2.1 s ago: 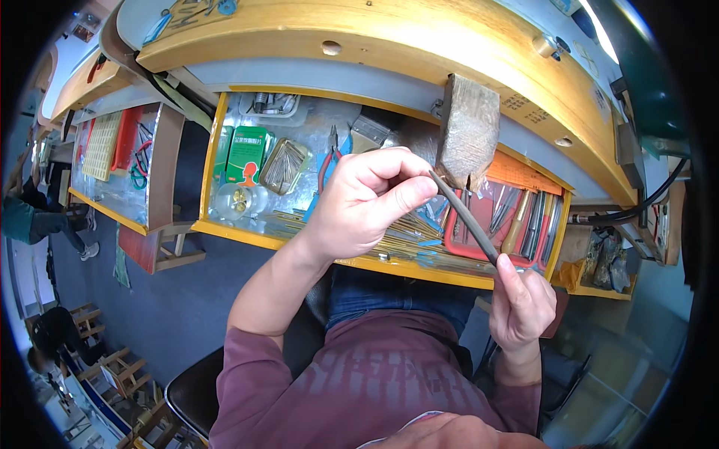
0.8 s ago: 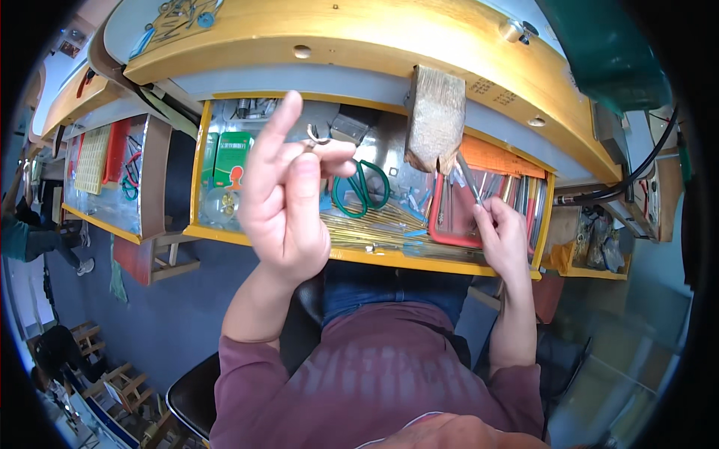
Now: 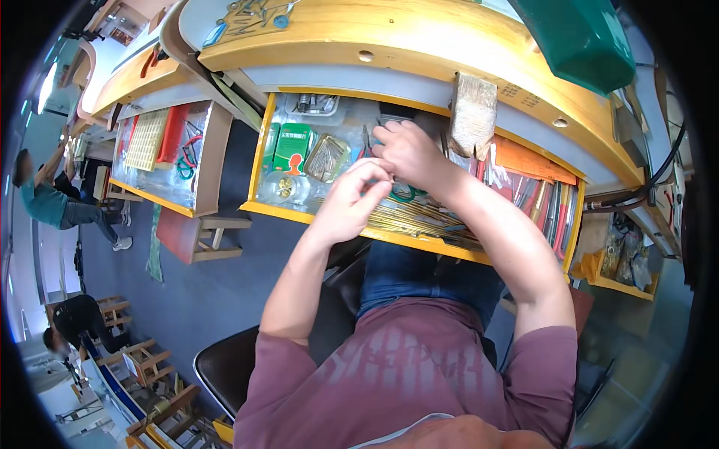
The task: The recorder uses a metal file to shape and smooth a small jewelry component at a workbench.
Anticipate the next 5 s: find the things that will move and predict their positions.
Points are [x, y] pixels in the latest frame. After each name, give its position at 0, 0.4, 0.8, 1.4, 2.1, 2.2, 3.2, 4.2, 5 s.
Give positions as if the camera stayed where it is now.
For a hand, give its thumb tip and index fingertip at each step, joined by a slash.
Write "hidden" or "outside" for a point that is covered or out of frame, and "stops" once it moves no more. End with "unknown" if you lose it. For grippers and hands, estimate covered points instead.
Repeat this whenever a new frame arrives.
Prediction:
flat brush with wooden handle: [395, 119] [443, 177] [491, 217] [467, 187] [459, 186] stops
left hand: [384, 182]/[386, 184] [379, 171]/[379, 171] [411, 200]/[421, 190] [410, 200]/[420, 181] [416, 213]/[419, 214] [411, 213]/[414, 214] [373, 206]/[367, 201] [388, 213]/[381, 207] [542, 419]/[538, 418]
right hand: [384, 161]/[386, 156] [426, 177]/[435, 173] [510, 207]/[500, 212] [457, 184]/[466, 162] [539, 264]/[535, 241] [539, 268]/[534, 245] [625, 281]/[617, 260] unknown

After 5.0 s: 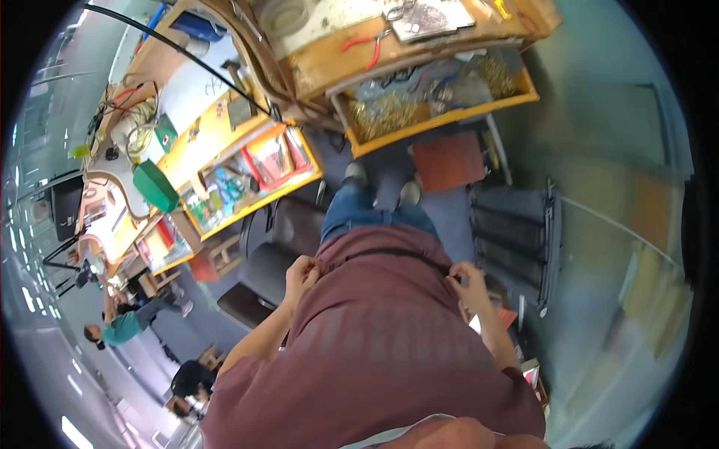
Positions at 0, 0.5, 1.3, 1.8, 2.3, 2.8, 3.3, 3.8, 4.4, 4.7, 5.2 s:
small metal ring component: hidden hidden hidden hidden [369, 188] [360, 163] [350, 134] hidden hidden hidden hidden
bright red-handled pliers: [370, 45] [370, 45] [370, 45] [370, 45] [370, 45] [365, 48] [368, 50] [409, 77] [439, 96] [460, 87] [442, 114]
dark red-handled cutters: hidden hidden [519, 19] [519, 19] [519, 19] [519, 19] [519, 19] [519, 19] [525, 15] [483, 86] [441, 106]
left hand: [315, 268]/[317, 267] [303, 279]/[307, 289] [308, 216]/[309, 233] [348, 195]/[346, 209] [372, 189]/[370, 196] [360, 167]/[356, 168] [353, 143]/[356, 139] [404, 118]/[413, 124] [444, 126]/[447, 127] [472, 105]/[473, 110] [449, 124]/[453, 126]
right hand: [446, 277]/[449, 272] [442, 298]/[441, 302] [457, 288]/[454, 293] [485, 258]/[485, 262] [468, 141]/[465, 136] [379, 82]/[370, 65] [398, 76]/[386, 70] [447, 95]/[438, 91] [533, 18]/[532, 16] [482, 86]/[479, 83] [458, 108]/[447, 98]

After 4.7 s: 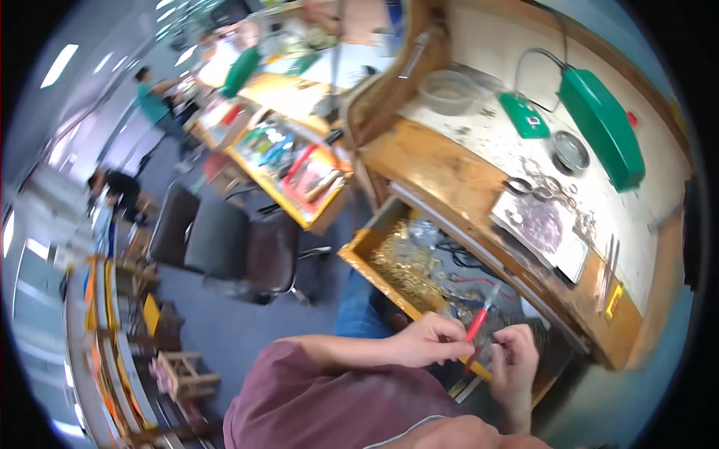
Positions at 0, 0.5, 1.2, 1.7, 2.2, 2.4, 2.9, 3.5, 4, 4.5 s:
bright red-handled pliers: [480, 319] [423, 316] [295, 204] [277, 160] [274, 152] [268, 148] [268, 148] hidden hidden hidden
dark red-handled cutters: [502, 346] [439, 311] [299, 205] [281, 158] [279, 152] [275, 148] hidden hidden hidden hidden
blue-handled pliers: [462, 304] [462, 304] [462, 304] [455, 308] [459, 308] [444, 307] [370, 262] [274, 157] hidden hidden
left hand: [467, 348]/[462, 354] [423, 335]/[424, 341] [289, 209]/[292, 214] [276, 173]/[276, 182] [280, 162]/[266, 165] [304, 184]/[301, 186] [351, 271]/[349, 275] [287, 159]/[281, 168] [295, 187]/[296, 188] [456, 304]/[458, 290]
right hand: [502, 346]/[503, 340] [455, 335]/[458, 314] [481, 334]/[487, 328] [457, 327]/[473, 316] [466, 324]/[473, 319] [452, 325]/[458, 316] [390, 284]/[390, 270] [425, 318]/[427, 308] [449, 324]/[452, 326] [464, 310]/[468, 301]

